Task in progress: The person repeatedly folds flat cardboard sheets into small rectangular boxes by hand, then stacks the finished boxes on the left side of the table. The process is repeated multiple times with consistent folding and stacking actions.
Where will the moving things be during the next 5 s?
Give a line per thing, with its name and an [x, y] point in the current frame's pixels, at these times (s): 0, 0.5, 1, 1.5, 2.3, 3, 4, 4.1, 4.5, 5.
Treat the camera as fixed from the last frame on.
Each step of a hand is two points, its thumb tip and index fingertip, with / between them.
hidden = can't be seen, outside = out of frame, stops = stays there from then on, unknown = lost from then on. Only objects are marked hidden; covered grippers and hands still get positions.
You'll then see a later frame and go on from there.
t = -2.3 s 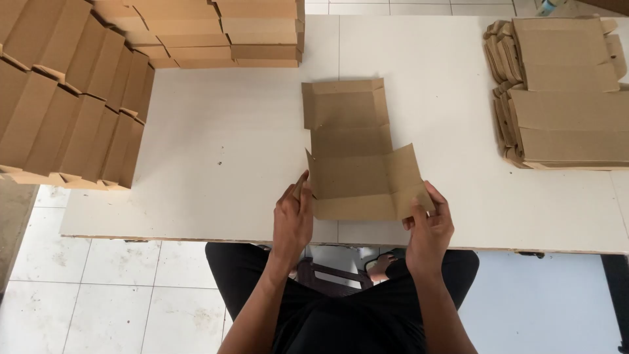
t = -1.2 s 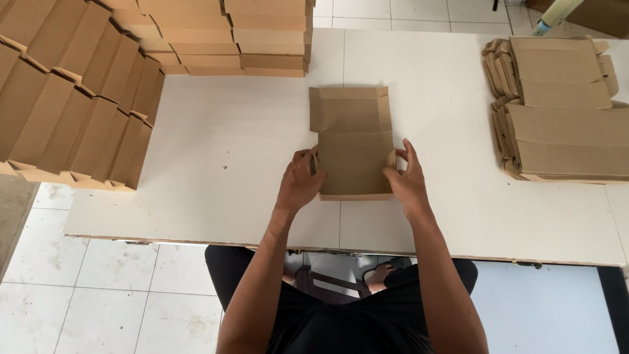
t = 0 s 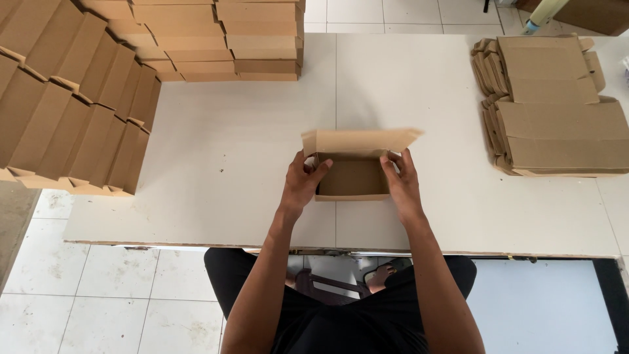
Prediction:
brown cardboard box blank: [354, 165] [355, 181] [352, 179] [351, 171] [357, 159] [349, 160] [314, 159] [311, 160] [287, 164] [284, 164]
left hand: [329, 164]/[315, 154] [299, 161]/[323, 143] [329, 197]/[314, 158] [320, 181]/[311, 155] [369, 202]/[341, 148] [330, 179]/[325, 155] [273, 178]/[277, 156] [272, 181]/[270, 159] [297, 194]/[262, 160] [295, 190]/[267, 156]
right hand: [385, 158]/[392, 144] [421, 159]/[381, 155] [376, 174]/[382, 154] [379, 173]/[387, 157] [379, 199]/[372, 169] [374, 191]/[370, 167] [334, 192]/[329, 157] [330, 196]/[325, 160] [304, 204]/[299, 164] [299, 198]/[298, 158]

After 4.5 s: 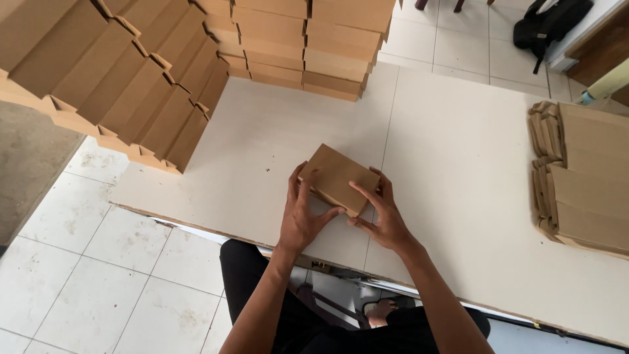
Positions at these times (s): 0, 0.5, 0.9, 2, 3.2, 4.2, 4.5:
brown cardboard box blank: [340, 179] [338, 178] [337, 178] outside hidden hidden hidden
brown cardboard box blank: [594, 177] [594, 177] [594, 177] hidden [614, 186] [459, 209] [424, 199]
left hand: [345, 210]/[319, 170] [344, 205]/[324, 167] [339, 206]/[322, 169] [330, 199]/[328, 188] [343, 201]/[344, 192] [343, 205]/[348, 196] [360, 231]/[367, 212]
right hand: [346, 221]/[350, 182] [344, 214]/[351, 176] [347, 215]/[347, 186] outside [538, 184]/[560, 165] [415, 242]/[405, 231] [389, 260]/[389, 236]

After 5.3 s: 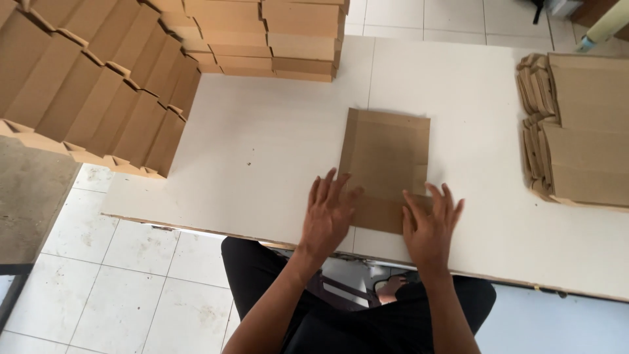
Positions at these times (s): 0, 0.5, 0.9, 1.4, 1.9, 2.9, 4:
brown cardboard box blank: [384, 172] [383, 173] [384, 166] [377, 173] [377, 164] [378, 169] [372, 156]
left hand: [353, 209]/[360, 194] [362, 215]/[367, 191] [359, 215]/[372, 204] [332, 210]/[326, 188] [366, 197]/[362, 174] [359, 227]/[358, 202] [352, 198]/[350, 182]
right hand: [406, 211]/[404, 196] [407, 243]/[408, 216] [419, 223]/[420, 199] [406, 224]/[439, 199] [376, 201]/[397, 169] [365, 242]/[375, 209] [430, 208]/[432, 193]

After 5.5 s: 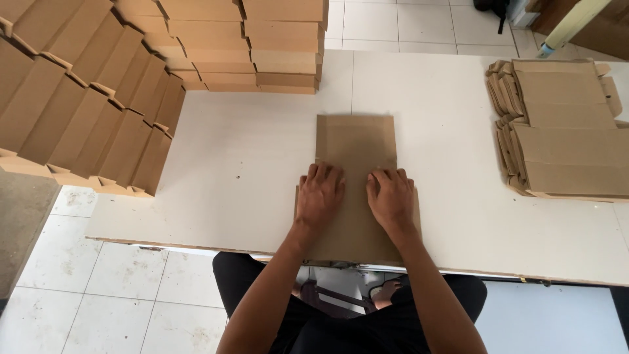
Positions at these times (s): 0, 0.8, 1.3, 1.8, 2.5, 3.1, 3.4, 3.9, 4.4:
left hand: [343, 182]/[340, 173] [349, 169]/[350, 153] [344, 160]/[345, 146] [343, 140]/[353, 122] [361, 134]/[364, 114] [360, 138]/[361, 130] [360, 144]/[358, 135] [370, 163]/[356, 146] [317, 240]/[303, 216]
right hand: [370, 178]/[373, 177] [366, 166]/[371, 152] [372, 158]/[371, 152] [398, 144]/[406, 125] [373, 129]/[378, 124] [376, 136]/[377, 130] [388, 135]/[384, 134] [374, 159]/[377, 155] [416, 240]/[430, 225]

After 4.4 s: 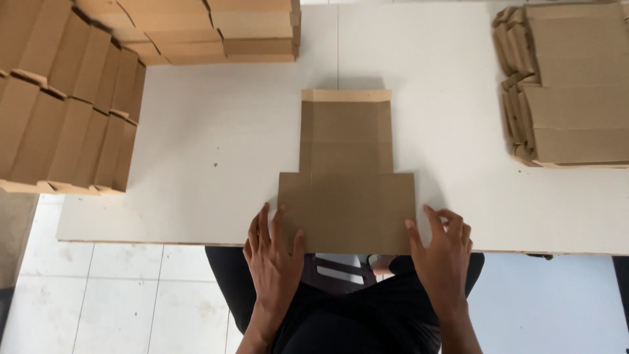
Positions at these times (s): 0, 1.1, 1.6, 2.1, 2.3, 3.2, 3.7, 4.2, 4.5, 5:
brown cardboard box blank: [346, 177] [350, 168] [345, 169] [342, 173] [344, 176] [343, 176] [345, 156] [343, 149] [339, 150] [346, 154]
left hand: [301, 231]/[283, 206] [323, 245]/[286, 216] [306, 250]/[298, 216] [291, 248]/[291, 218] [292, 250]/[292, 219] [289, 221]/[298, 196] [325, 178]/[298, 163] [315, 183]/[309, 157] [314, 180]/[309, 156] [320, 164]/[309, 148]
right hand: [408, 224]/[424, 205] [389, 235]/[433, 217] [388, 236]/[424, 220] [410, 247]/[414, 237] [407, 245]/[410, 237] [402, 226]/[401, 225] [391, 194]/[402, 188] [386, 181]/[404, 145] [385, 185]/[390, 145] [375, 176]/[387, 147]

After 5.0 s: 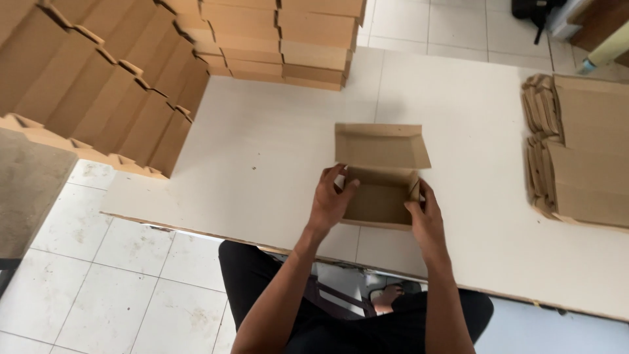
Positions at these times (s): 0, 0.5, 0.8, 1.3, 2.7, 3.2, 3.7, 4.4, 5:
brown cardboard box blank: [379, 177] [388, 174] [388, 182] [387, 202] [390, 186] [389, 183] [389, 183] [372, 196] [373, 196]
left hand: [354, 182]/[344, 167] [357, 176]/[354, 166] [333, 168]/[351, 164] [363, 201]/[357, 165] [399, 234]/[382, 175] [396, 235]/[383, 172] [390, 231]/[379, 175] [347, 220]/[357, 203] [349, 221]/[364, 202]
right hand: [405, 200]/[417, 177] [412, 199]/[428, 173] [434, 195]/[424, 182] [421, 200]/[421, 180] [409, 210]/[413, 190] [407, 224]/[408, 194] [397, 227]/[407, 193] [394, 235]/[395, 195] [393, 233]/[393, 197]

